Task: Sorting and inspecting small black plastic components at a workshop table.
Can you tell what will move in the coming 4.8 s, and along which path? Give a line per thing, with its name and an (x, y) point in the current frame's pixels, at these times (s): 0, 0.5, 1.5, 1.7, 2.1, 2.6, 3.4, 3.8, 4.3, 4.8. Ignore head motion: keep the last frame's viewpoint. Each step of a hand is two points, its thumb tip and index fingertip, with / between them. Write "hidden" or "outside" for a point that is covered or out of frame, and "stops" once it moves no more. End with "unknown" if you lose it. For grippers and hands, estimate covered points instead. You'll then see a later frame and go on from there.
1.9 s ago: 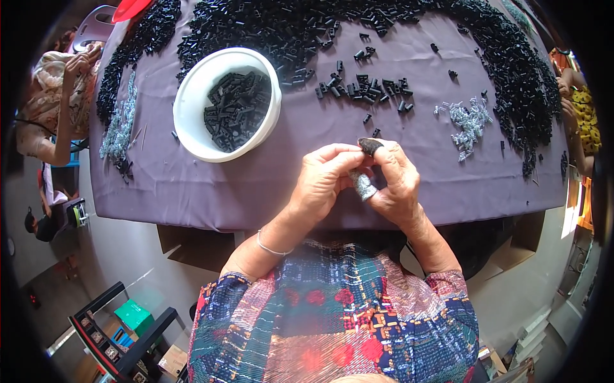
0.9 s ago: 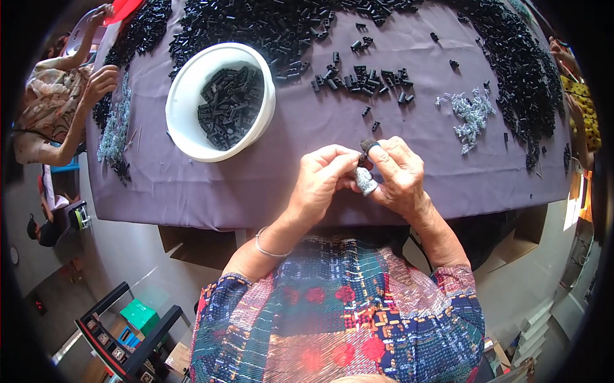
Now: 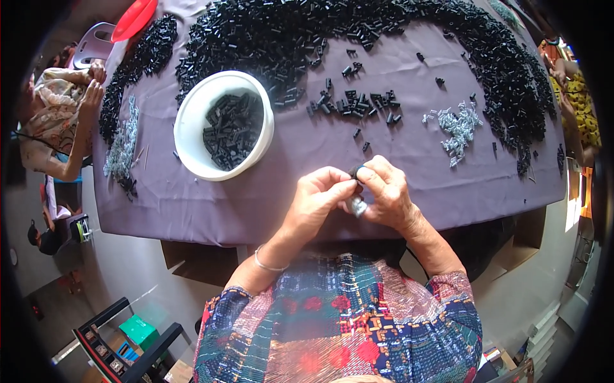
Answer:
tiny metal spring: hidden hidden (406, 137) (404, 136) (380, 163) (375, 164) (379, 157) (385, 157) (395, 153) (400, 150)
left hand: (348, 183)/(353, 182) (235, 133)/(223, 117) (351, 165)/(353, 153) (354, 171)/(355, 159) (370, 173)/(372, 153) (365, 165)/(363, 171) (377, 155)/(375, 171) (380, 161)/(374, 156) (379, 169)/(375, 172) (330, 134)/(327, 125)
right hand: (350, 195)/(359, 174) (416, 147)/(420, 133) (420, 148)/(424, 139) (403, 144)/(411, 141) (386, 171)/(389, 163) (381, 171)/(380, 164) (384, 169)/(391, 155) (390, 162)/(388, 157) (399, 156)/(398, 149) (400, 155)/(403, 151)

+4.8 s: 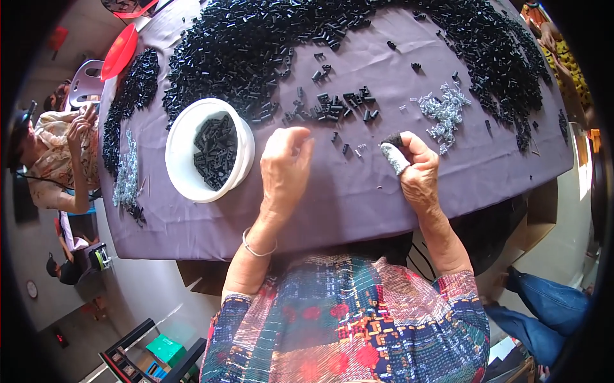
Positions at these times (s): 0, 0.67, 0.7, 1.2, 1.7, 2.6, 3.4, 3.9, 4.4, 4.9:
small black plastic clip: hidden (367, 117) (366, 117) (339, 160) (343, 180) (330, 203) (327, 183) (328, 182) (335, 187) (335, 190)
tiny metal spring: (381, 146) (380, 148) (380, 148) (369, 161) (345, 180) hidden hidden hidden hidden hidden
tiny metal spring: hidden hidden hidden (361, 145) (361, 145) (361, 145) (345, 162) (334, 173) (340, 183) (338, 188)
left hand: (309, 142)/(305, 133) (365, 123)/(361, 117) (365, 122)/(361, 117) (331, 164)/(337, 158) (337, 183)/(341, 177) (322, 204)/(330, 205) (320, 187)/(327, 185) (319, 187)/(327, 185) (326, 194)/(331, 188) (329, 196)/(331, 190)
right hand: (383, 151)/(385, 146) (383, 155)/(386, 149) (382, 156)/(386, 149) (374, 167)/(376, 160) (355, 185)/(359, 176) (356, 180)/(362, 167) (349, 151)/(342, 142) (339, 177)/(336, 164) (354, 189)/(348, 177) (355, 194)/(348, 184)

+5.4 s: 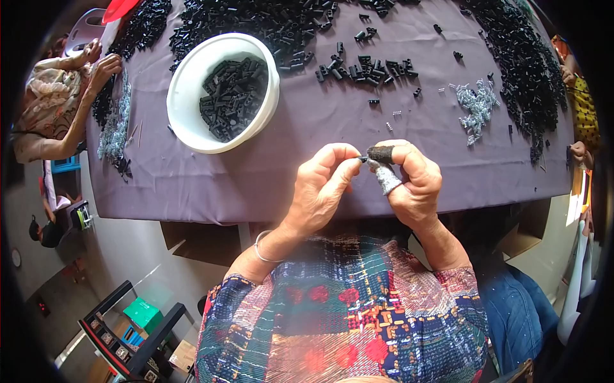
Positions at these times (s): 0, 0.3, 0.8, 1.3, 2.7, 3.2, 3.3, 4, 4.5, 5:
small black plastic clip: (364, 159) (361, 157) (367, 140) (367, 139) (365, 152) (367, 149) (369, 148) hidden hidden hidden
left hand: (357, 164)/(358, 158) (357, 162)/(358, 156) (355, 145)/(361, 144) (354, 139)/(360, 140) (354, 143)/(361, 145) (353, 138)/(360, 141) (353, 137)/(361, 141) (351, 149)/(351, 147) (346, 145)/(350, 145) (344, 146)/(347, 145)
right hand: (379, 165)/(378, 157) (376, 166)/(375, 157) (370, 167)/(380, 131) (365, 158)/(377, 131) (361, 161)/(373, 148) (359, 161)/(375, 146) (361, 161)/(377, 149) (352, 172)/(363, 146) (360, 163)/(372, 138) (362, 163)/(373, 141)

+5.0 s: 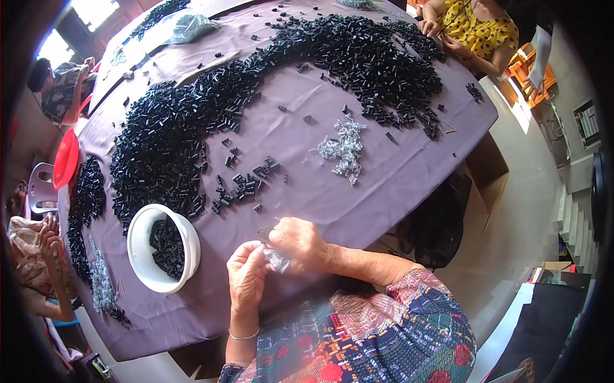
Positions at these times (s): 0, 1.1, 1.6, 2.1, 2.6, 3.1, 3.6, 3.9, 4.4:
small black plastic clip: hidden (289, 177) (289, 177) hidden hidden hidden (272, 244) (266, 247) (264, 242)
left hand: (259, 247)/(262, 245) (214, 235)/(204, 229) (266, 222)/(259, 215) (269, 238)/(262, 231) (266, 241)/(264, 234) (259, 242)/(268, 240) (263, 246)/(272, 242) (257, 243)/(267, 240) (261, 247)/(263, 239)
right hand: (276, 253)/(271, 236) (311, 193)/(308, 180) (305, 174)/(299, 165) (283, 167)/(286, 158) (275, 234)/(272, 226) (279, 241)/(270, 230) (287, 246)/(277, 236) (293, 241)/(285, 231) (293, 202)/(290, 194)

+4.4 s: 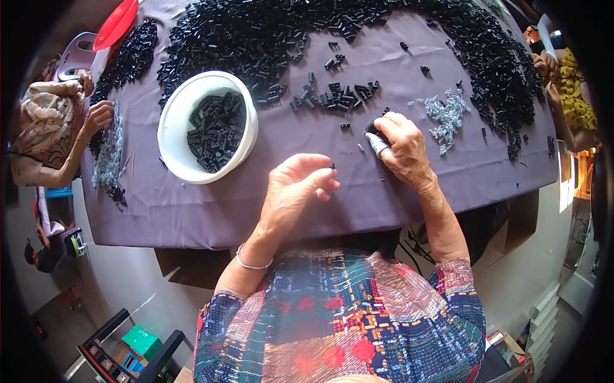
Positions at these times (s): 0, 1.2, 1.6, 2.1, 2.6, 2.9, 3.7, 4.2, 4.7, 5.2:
small black plastic clip: (332, 167) hidden (336, 189) (336, 183) (336, 181) (337, 182) (328, 182) (337, 181) (329, 181) hidden
left hand: (326, 170)/(329, 163) (330, 182)/(329, 170) (327, 187)/(334, 179) (324, 184)/(330, 183) stops
right hand: (373, 139)/(375, 130) (350, 187)/(347, 172) (342, 190)/(348, 179) (355, 195)/(365, 173) (525, 373)/(512, 369) unknown

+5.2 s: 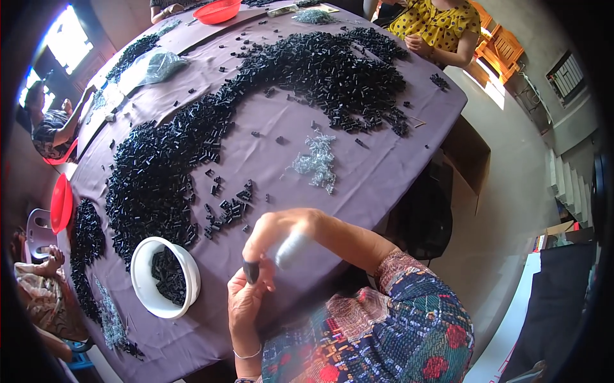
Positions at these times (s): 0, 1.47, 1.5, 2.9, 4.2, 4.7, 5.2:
right hand: (279, 271)/(253, 272) (254, 248)/(246, 259) (255, 248)/(247, 259) (255, 248)/(250, 260) (253, 245)/(245, 256) (254, 247)/(247, 257) (248, 246)/(244, 256)

